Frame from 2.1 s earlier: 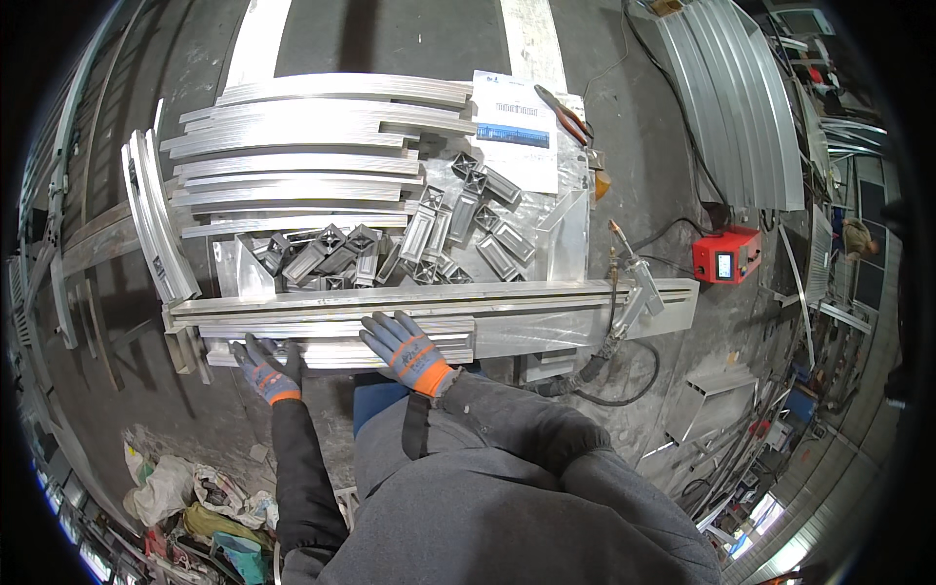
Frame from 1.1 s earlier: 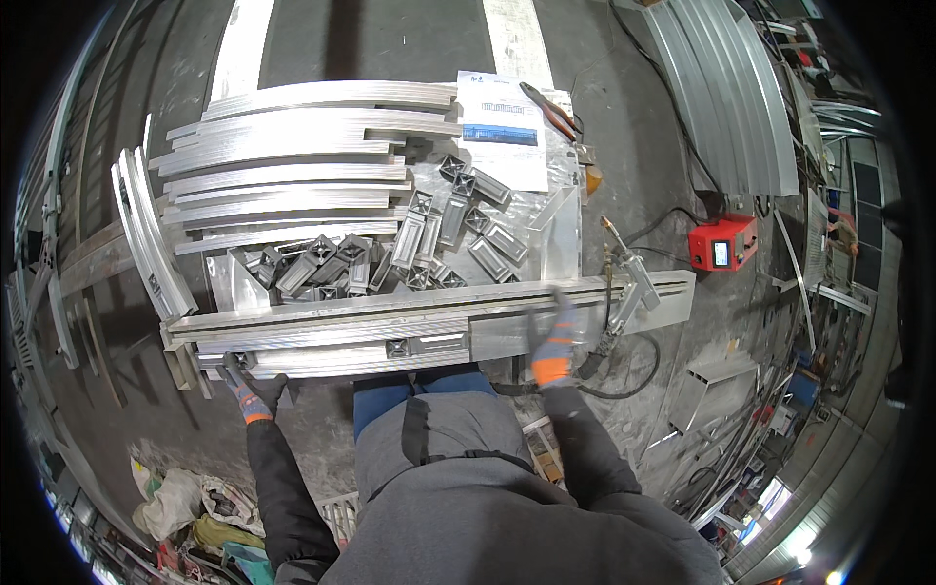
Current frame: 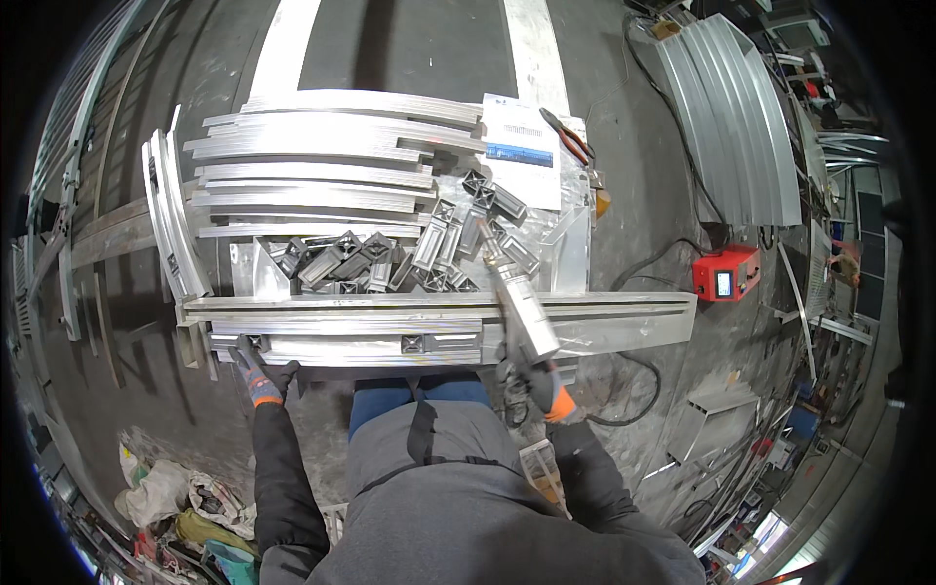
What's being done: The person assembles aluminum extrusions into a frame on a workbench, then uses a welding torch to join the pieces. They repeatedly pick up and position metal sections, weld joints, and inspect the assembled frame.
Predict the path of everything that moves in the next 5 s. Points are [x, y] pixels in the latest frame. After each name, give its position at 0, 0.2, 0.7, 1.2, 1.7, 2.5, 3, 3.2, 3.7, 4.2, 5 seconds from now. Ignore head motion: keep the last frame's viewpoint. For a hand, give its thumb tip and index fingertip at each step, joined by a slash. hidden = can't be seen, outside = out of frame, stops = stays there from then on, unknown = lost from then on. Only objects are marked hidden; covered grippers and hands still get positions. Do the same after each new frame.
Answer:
silver handheld welding torch: [524, 312] [383, 406] [195, 448] [226, 435] [303, 432] [349, 392] [346, 391] [347, 387] [351, 377] [361, 363] [343, 395]
aluminum twin-tube assembly with decorative inserts: [344, 344] [345, 341] [343, 339] [345, 343] [334, 368] hidden hidden hidden [324, 393] [337, 390] [329, 389]
left hand: [296, 366]/[240, 335] [301, 364]/[244, 333] [313, 376]/[252, 341] [307, 370]/[248, 335] [283, 382]/[233, 348] unknown
right hand: [521, 356]/[510, 343] [434, 443]/[409, 397] [286, 475]/[253, 426] [293, 465]/[264, 421] [370, 454]/[337, 434] [400, 429]/[365, 410] [401, 434]/[361, 407] [398, 428]/[364, 408] [402, 429]/[363, 394] [409, 425]/[376, 382] [399, 444]/[362, 403]

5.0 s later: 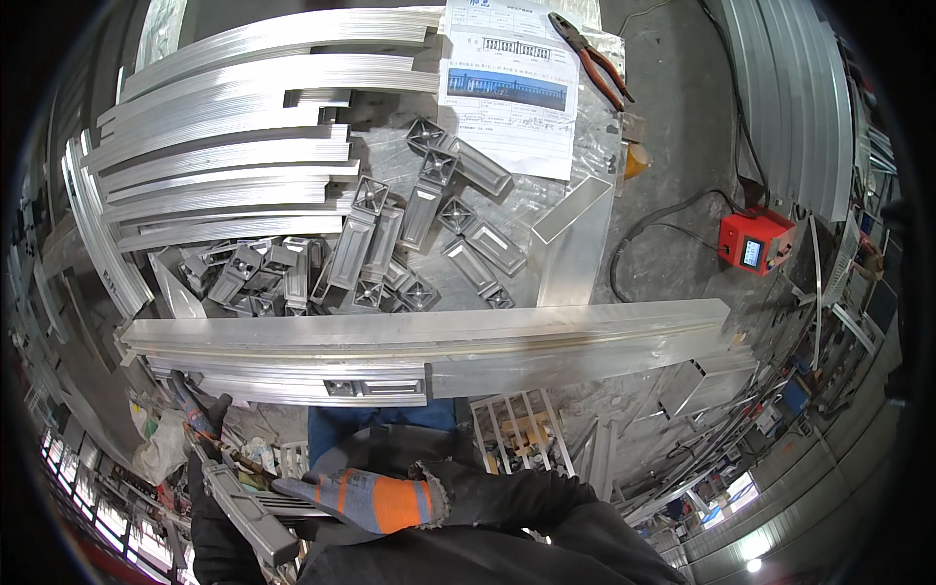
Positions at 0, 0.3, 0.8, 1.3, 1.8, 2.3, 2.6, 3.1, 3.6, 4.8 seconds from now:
silver handheld welding torch: [249, 515] [249, 513] [252, 512] [251, 511] [253, 506] [259, 459] [256, 408] [188, 398] [218, 398] [178, 366]
aluminum twin-tube assembly with decorative inserts: [282, 385] [281, 383] [282, 384] [282, 384] [286, 380] [273, 365] [253, 354] [259, 341] [259, 341] [225, 373]
left hand: [225, 397]/[174, 371] [224, 397]/[173, 372] [226, 400]/[175, 375] [226, 396]/[175, 370] [233, 393]/[177, 367] [252, 382]/[197, 357] [252, 379]/[199, 350] [256, 379]/[229, 368] [270, 352]/[258, 352] [224, 362]/[194, 341]
right hand: [332, 504]/[284, 479] [336, 501]/[288, 480] [334, 510]/[295, 485] [332, 503]/[291, 480] [338, 495]/[279, 472] [297, 503]/[262, 453] [290, 464]/[280, 434] [200, 455]/[251, 419] [232, 454]/[273, 420] [207, 437]/[227, 401]

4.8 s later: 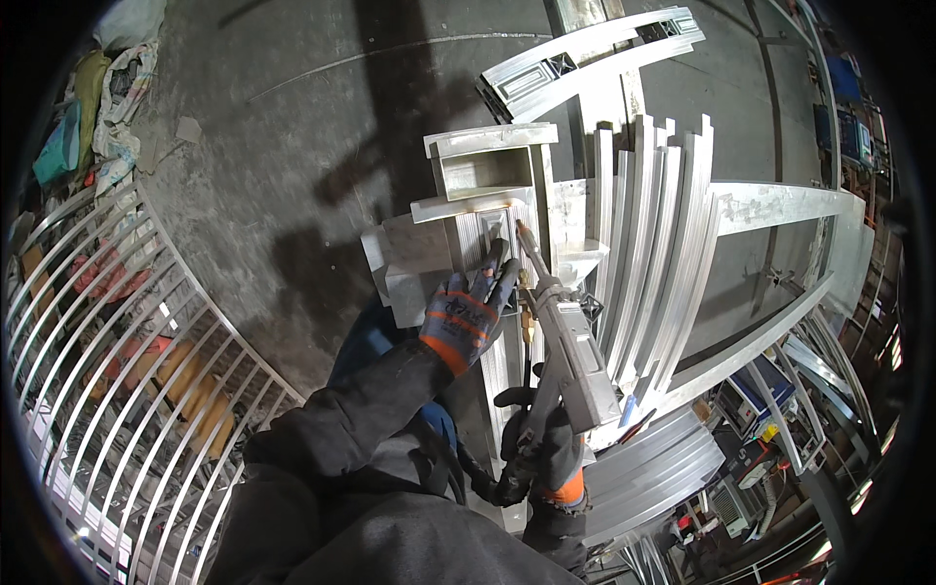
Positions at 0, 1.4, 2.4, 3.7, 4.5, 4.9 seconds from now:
silver handheld welding torch: [578, 358] [549, 352] [536, 356] [550, 427] [529, 480] [528, 491]
aluminum twin-tube assembly with decorative inserts: [505, 344] [505, 346] [501, 346] [502, 344] [478, 339] [465, 340]
left hand: [490, 316]/[507, 266] [479, 328]/[494, 295] [453, 301]/[457, 286] [492, 310]/[503, 260] [441, 344]/[465, 324] [431, 329]/[460, 305]
right hand: [538, 423]/[528, 395] [504, 436]/[515, 411] [512, 423]/[505, 409] [496, 465]/[502, 443] [513, 473]/[504, 473] [512, 482]/[514, 484]

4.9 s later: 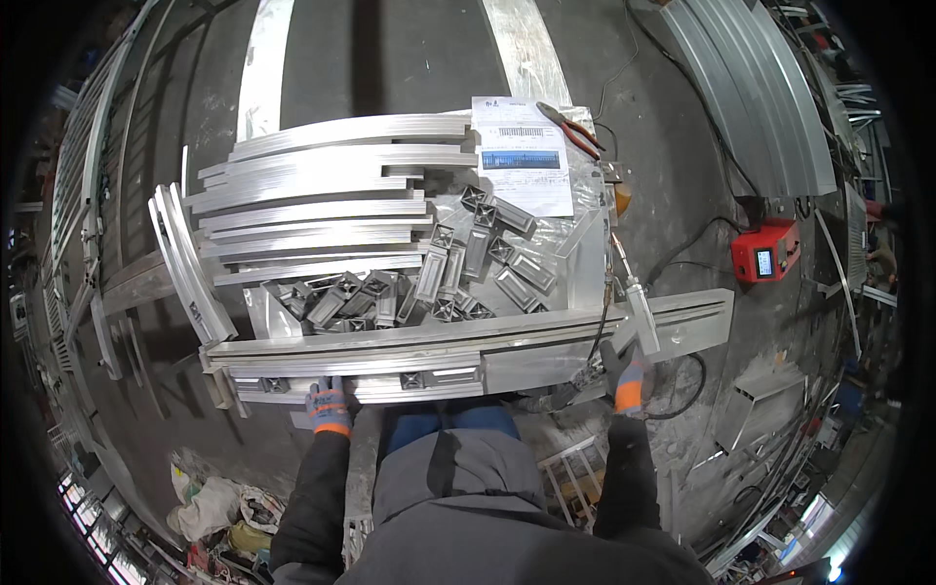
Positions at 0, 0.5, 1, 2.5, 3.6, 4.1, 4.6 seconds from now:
aluminum twin-tube assembly with decorative inserts: [355, 385] [351, 410] [389, 408] [409, 408] [410, 408] [405, 396] [406, 380]
left hand: [349, 404]/[336, 379] [350, 427]/[324, 401] [380, 435]/[371, 414] [403, 426]/[396, 406] [400, 425]/[394, 402] [402, 419]/[396, 394] [402, 408]/[399, 388]
right hand: [603, 344]/[625, 332] [615, 355]/[617, 355] [611, 352]/[619, 353] [613, 354]/[619, 354] [613, 354]/[615, 358] [609, 357]/[611, 356] [611, 339]/[618, 345]

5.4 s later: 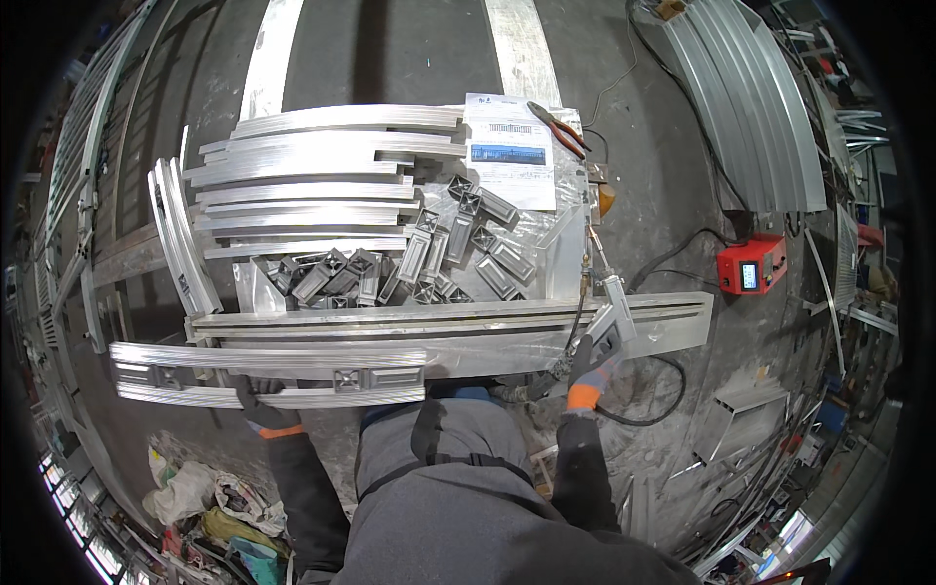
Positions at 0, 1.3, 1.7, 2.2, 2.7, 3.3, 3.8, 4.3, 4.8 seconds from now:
silver handheld welding torch: [619, 307] [620, 307] [620, 307] [620, 306] [596, 300] [399, 305] [246, 296] [253, 301] [497, 304]
aluminum twin-tube assembly with decorative inserts: [263, 377] [334, 358] [336, 356] [337, 354] [340, 353] [336, 350] [304, 354] [296, 360] [334, 359]
left hand: [238, 376]/[248, 392] [309, 368]/[315, 375] [310, 368]/[310, 373] [313, 368]/[312, 372] [315, 365]/[315, 371] [336, 360]/[336, 363] [301, 357]/[270, 359] [289, 363]/[261, 349] [369, 375]/[368, 358]
right hand: [588, 343]/[607, 341] [455, 367]/[466, 344] [537, 368]/[540, 356] [569, 342]/[578, 340] [543, 349]/[553, 333] [416, 383]/[401, 360] [213, 376]/[279, 388] [215, 364]/[274, 370] [471, 382]/[470, 355]

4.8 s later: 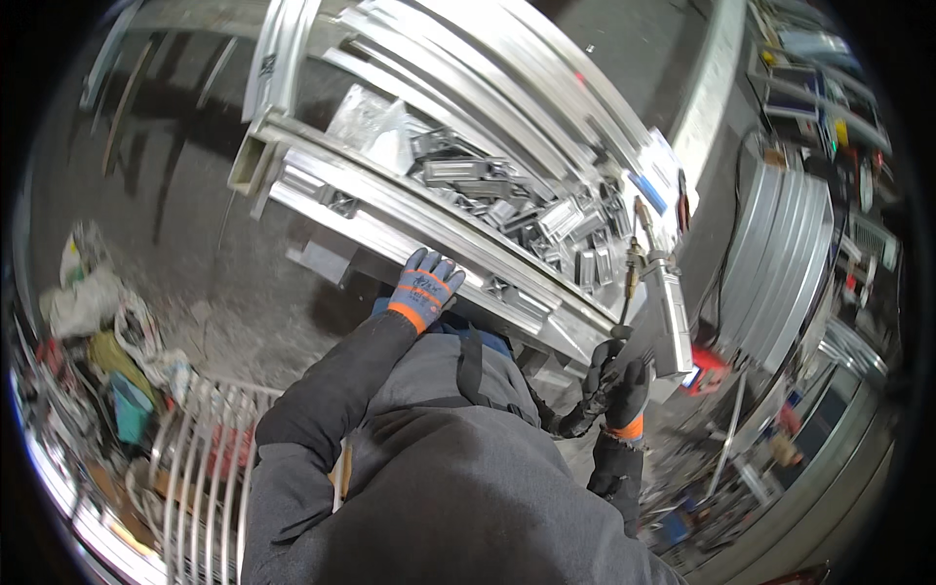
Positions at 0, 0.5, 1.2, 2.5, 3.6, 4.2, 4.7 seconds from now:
silver handheld welding torch: [667, 317] [686, 419] [583, 338] [438, 282] [521, 300] [495, 355] [471, 351]
aluminum twin-tube assembly with decorative inserts: [415, 252] [579, 231] [322, 251] [258, 226] [262, 280] [257, 388] [270, 431]
left hand: [447, 288]/[456, 271] [486, 274]/[489, 234] [389, 274]/[385, 259] [340, 232]/[336, 226] [323, 319]/[317, 286] [315, 378]/[318, 306] [341, 411]/[330, 320]
right hand: [639, 361]/[612, 335] [647, 433]/[641, 407] [505, 398]/[527, 339] [422, 358]/[435, 263] [502, 343]/[491, 306] [500, 401]/[474, 391] [478, 389]/[455, 372]

